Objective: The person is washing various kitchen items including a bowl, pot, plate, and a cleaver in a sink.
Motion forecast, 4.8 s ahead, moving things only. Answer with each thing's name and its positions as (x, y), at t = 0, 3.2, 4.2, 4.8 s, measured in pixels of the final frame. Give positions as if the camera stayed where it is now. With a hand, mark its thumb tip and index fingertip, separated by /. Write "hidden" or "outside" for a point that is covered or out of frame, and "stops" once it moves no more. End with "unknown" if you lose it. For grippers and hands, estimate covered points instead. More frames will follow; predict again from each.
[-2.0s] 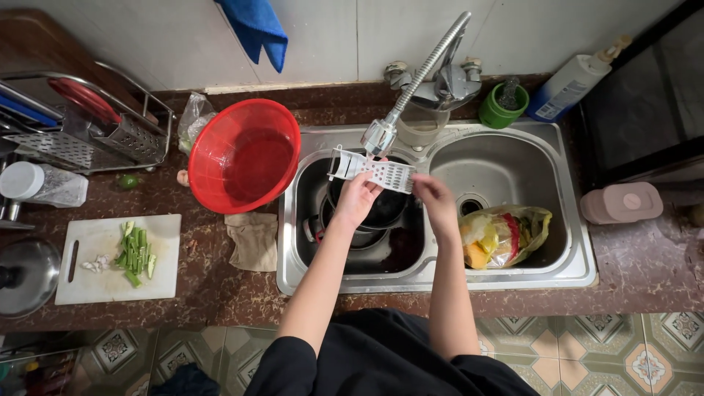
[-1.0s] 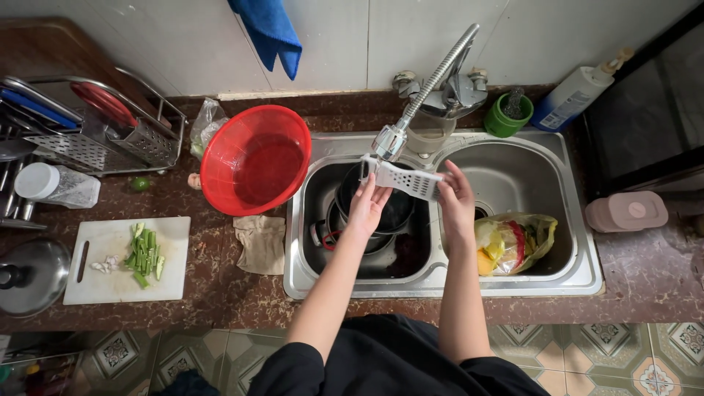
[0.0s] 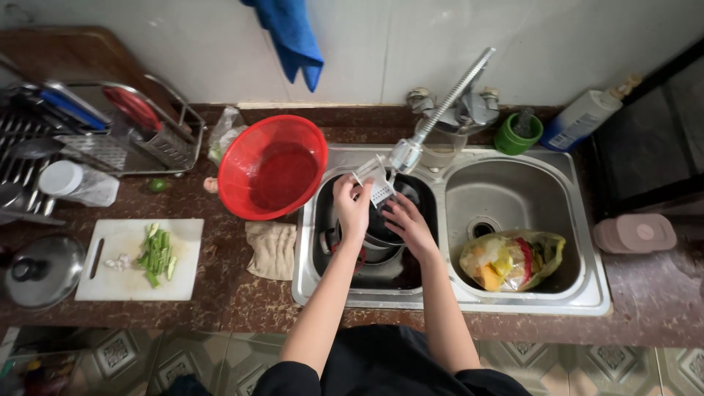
wooden chopsticks: hidden (321, 278) (321, 278) (331, 262)

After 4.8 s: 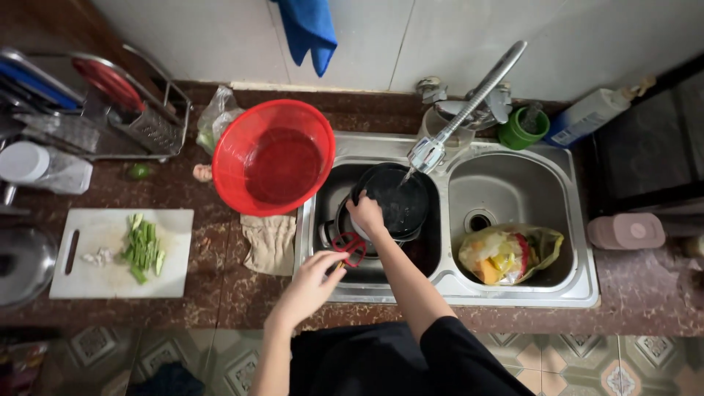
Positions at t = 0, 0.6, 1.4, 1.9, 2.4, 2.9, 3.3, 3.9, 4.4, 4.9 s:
black bowl: (393, 198) (400, 199) (407, 203) (413, 199) (407, 198) (404, 225) (421, 202) (412, 197) (401, 192) (363, 195)
wooden chopsticks: (341, 265) (331, 280) stops
left hand: (342, 270)/(345, 254) (371, 235)/(359, 225) (377, 231)/(354, 221) (374, 224)/(357, 214) (360, 198)/(358, 193) (357, 188)/(382, 189) (376, 206)/(373, 184) (378, 209)/(369, 194) (367, 196)/(362, 165) (329, 219)/(322, 202)
right hand: (346, 200)/(360, 194) (364, 193)/(372, 194) (404, 196)/(408, 190) (454, 185)/(440, 184) (457, 184)/(437, 181) (439, 236)/(433, 224) (456, 238)/(448, 228) (447, 204)/(452, 184) (421, 219)/(421, 206) (411, 220)/(407, 213)

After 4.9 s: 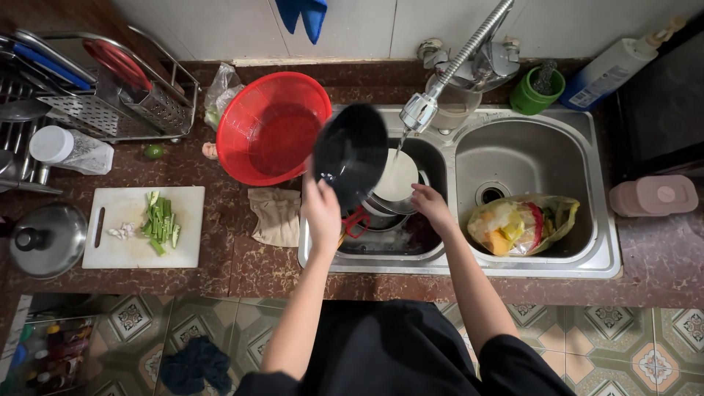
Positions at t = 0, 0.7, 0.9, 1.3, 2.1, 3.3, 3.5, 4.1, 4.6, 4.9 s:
black bowl: (350, 156) (239, 259) stops
small white plate: (394, 176) (390, 171) (390, 169) (396, 151) (392, 170) (400, 170) (403, 166) (401, 164) (401, 175) (402, 165)
left hand: (325, 187)/(316, 169) (248, 292)/(236, 288) (243, 284)/(228, 281) (254, 278)/(277, 275) (372, 173)/(373, 170) (366, 153)/(365, 134) (366, 151)/(369, 141) (367, 145)/(374, 149) (363, 148)/(379, 156) (375, 166)/(377, 161)
right hand: (415, 193)/(411, 186) (404, 190)/(407, 180) (413, 183)/(416, 167) (430, 163)/(433, 137) (418, 178)/(421, 160) (437, 167)/(426, 156) (436, 160)/(426, 148) (422, 173)/(414, 163) (418, 191)/(417, 183) (423, 192)/(416, 182)

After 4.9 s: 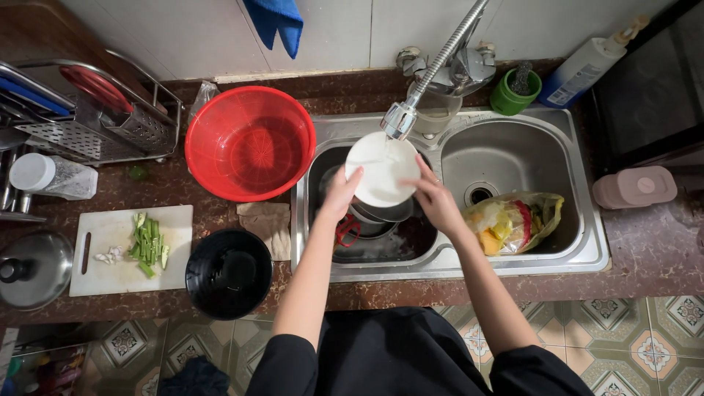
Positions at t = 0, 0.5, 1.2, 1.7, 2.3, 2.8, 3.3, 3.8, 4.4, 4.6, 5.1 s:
small white plate: (383, 169) (374, 159) (219, 265) (228, 274) (228, 274) (232, 275) (232, 277) (228, 281) (213, 276) (226, 264) (341, 205)
stainless steel bowl: (385, 209) (383, 196) (384, 176) (372, 169) (383, 182) (384, 184) (392, 177) (376, 183) (380, 183) (384, 165) (392, 171)
left hand: (364, 171)/(365, 166) (353, 169)/(361, 148) (200, 283)/(194, 276) (216, 293)/(210, 287) (221, 294)/(213, 288) (224, 294)/(201, 302) (221, 295)/(199, 306) (215, 305)/(200, 303) (199, 307)/(182, 303) (200, 286)/(185, 279) (315, 199)/(331, 201)
right hand: (412, 194)/(404, 184) (381, 192)/(380, 179) (398, 190)/(396, 189) (420, 147)/(405, 150) (416, 159)/(405, 163) (400, 205)/(398, 191) (421, 205)/(417, 204) (418, 200)/(414, 201) (414, 194)/(413, 190) (417, 157)/(409, 161) (439, 160)/(420, 163)

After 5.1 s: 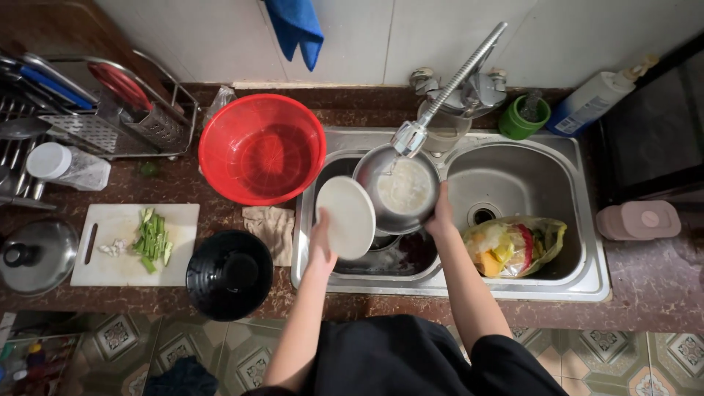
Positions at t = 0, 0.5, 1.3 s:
small white plate: (345, 218) (370, 199) (363, 198)
left hand: (321, 211)/(336, 213) (349, 189)/(371, 187) (336, 194)/(352, 193)
right hand: (446, 181)/(426, 182) (448, 192)/(433, 193) (476, 145)/(485, 123)

